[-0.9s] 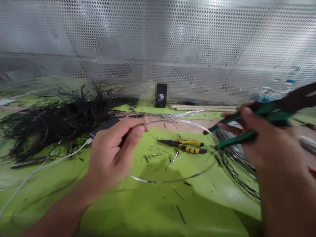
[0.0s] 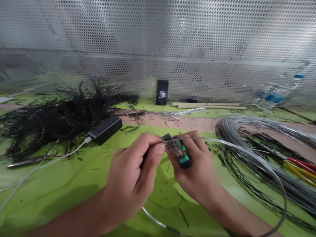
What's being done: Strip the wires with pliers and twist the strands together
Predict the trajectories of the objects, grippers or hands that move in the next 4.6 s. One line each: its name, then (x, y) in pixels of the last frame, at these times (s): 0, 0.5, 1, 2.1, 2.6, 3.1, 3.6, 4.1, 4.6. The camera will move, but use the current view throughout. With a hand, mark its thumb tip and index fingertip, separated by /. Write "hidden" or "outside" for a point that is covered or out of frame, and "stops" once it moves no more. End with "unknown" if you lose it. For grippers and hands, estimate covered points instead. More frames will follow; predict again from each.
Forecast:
green-handled combination pliers: (179, 151) (178, 153) (183, 148) (182, 143) (209, 120) (185, 152) (200, 160) stops
silver wire loop: (210, 140) (205, 136) (221, 157) (208, 178) (194, 149) (149, 159) (188, 131) (180, 149) (180, 150)
left hand: (160, 142)/(163, 152) (160, 143)/(163, 152) (167, 154)/(164, 176) (183, 171)/(174, 189) (163, 149)/(167, 164) (127, 74)/(129, 87) (169, 134)/(167, 136) (172, 148)/(171, 150) (168, 148)/(168, 159)
right hand: (173, 151)/(171, 145) (170, 151)/(169, 148) (175, 143)/(178, 144) (175, 139)/(173, 134) (191, 121)/(193, 127) (188, 158)/(193, 158) (205, 134)/(193, 124) (190, 148)/(183, 153) (188, 150)/(186, 159)

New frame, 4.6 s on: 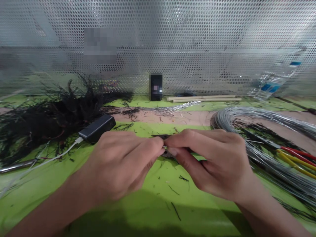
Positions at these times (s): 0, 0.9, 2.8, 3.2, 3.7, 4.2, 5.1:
green-handled combination pliers: (173, 155) (173, 155) (203, 128) (203, 125) (181, 140) (173, 146) (168, 155)
silver wire loop: (165, 147) (162, 148) (146, 81) (193, 106) (207, 127) (203, 120) (194, 125)
left hand: (152, 147)/(152, 158) (150, 144)/(148, 159) (97, 101)/(110, 109) (122, 116)/(133, 135) (149, 135)/(157, 152) (138, 137)/(148, 153) (142, 142)/(144, 150)
right hand: (173, 147)/(171, 156) (170, 146)/(166, 158) (193, 136)/(187, 134) (194, 119)/(183, 124) (164, 146)/(169, 154) (163, 151)/(163, 139) (159, 159)/(160, 160)

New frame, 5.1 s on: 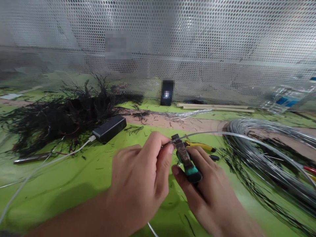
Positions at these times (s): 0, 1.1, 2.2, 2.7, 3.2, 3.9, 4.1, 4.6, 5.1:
green-handled combination pliers: (187, 161) (187, 161) (191, 143) (220, 129) (205, 137) (178, 150) (180, 153) (182, 157) (182, 156)
silver wire loop: (222, 133) (211, 130) (208, 151) (201, 145) (189, 123) (194, 139) (198, 142) (203, 145) (205, 150)
left hand: (167, 145)/(167, 154) (169, 143)/(168, 153) (182, 152)/(176, 167) (167, 143)/(172, 157) (157, 139)/(160, 137) (169, 157)/(174, 148) (171, 159)/(180, 155) (169, 164)/(187, 169) (171, 168)/(190, 172)
right hand: (177, 165)/(178, 166) (177, 165)/(181, 174) (190, 146)/(187, 140) (201, 128)/(202, 135) unknown

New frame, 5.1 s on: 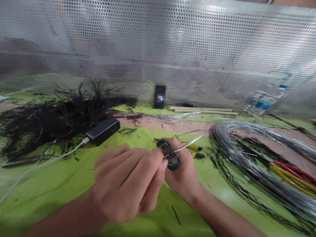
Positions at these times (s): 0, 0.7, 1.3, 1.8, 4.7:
silver wire loop: (184, 147) (187, 152) (188, 153) (188, 151) (194, 154)
left hand: (153, 161)/(167, 162) (157, 164)/(165, 163) (156, 162)/(164, 165) (157, 162)/(164, 163) (165, 166)/(171, 169)
right hand: (162, 157)/(158, 147) (157, 159)/(154, 142) (158, 158)/(156, 144) (158, 158)/(158, 147) (160, 162)/(158, 152)

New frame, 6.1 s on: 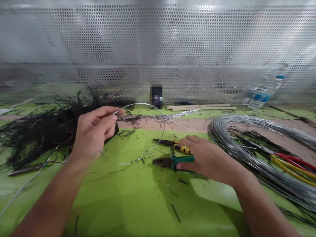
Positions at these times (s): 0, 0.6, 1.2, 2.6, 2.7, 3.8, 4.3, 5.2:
green-handled combination pliers: (177, 163) (179, 170) stops
silver wire loop: (136, 104) (143, 117) (169, 153) (168, 168) (168, 167) (167, 165) (163, 159) (158, 160)
left hand: (118, 115)/(126, 113) (126, 119)/(136, 131) (148, 149)/(153, 145) (162, 163)/(161, 173) (162, 163)/(161, 172) (156, 167)/(161, 174) (147, 160)/(162, 160) (136, 145)/(136, 143)
right hand: (176, 159)/(180, 148) (168, 133)/(168, 132) (180, 155)/(170, 154) (172, 167)/(179, 180) (172, 166)/(175, 177) (172, 166)/(175, 177) (167, 158)/(166, 163) (167, 159)/(165, 162)

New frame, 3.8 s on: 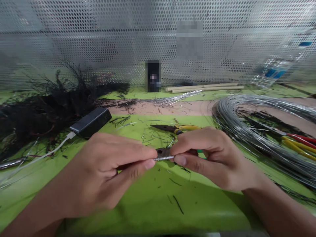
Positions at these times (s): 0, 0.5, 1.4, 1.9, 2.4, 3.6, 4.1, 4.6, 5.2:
silver wire loop: (164, 158) (160, 147) (154, 148) (156, 146) (155, 138) (151, 131) (150, 137) (146, 139) (146, 139)
left hand: (150, 161)/(156, 170) (141, 150)/(159, 148) (129, 133)/(129, 131) (133, 126)/(134, 126) (129, 115)/(132, 114) (134, 122)/(140, 122) (138, 132)/(137, 130) (119, 186)/(122, 158) (127, 166)/(126, 143)
right hand: (171, 158)/(175, 171) (164, 146)/(163, 151) (164, 147)/(163, 150) (164, 145)/(162, 149) (166, 138)/(165, 142) (167, 137)/(163, 140) (164, 140)/(158, 140) (234, 199)/(236, 174) (221, 178)/(213, 152)

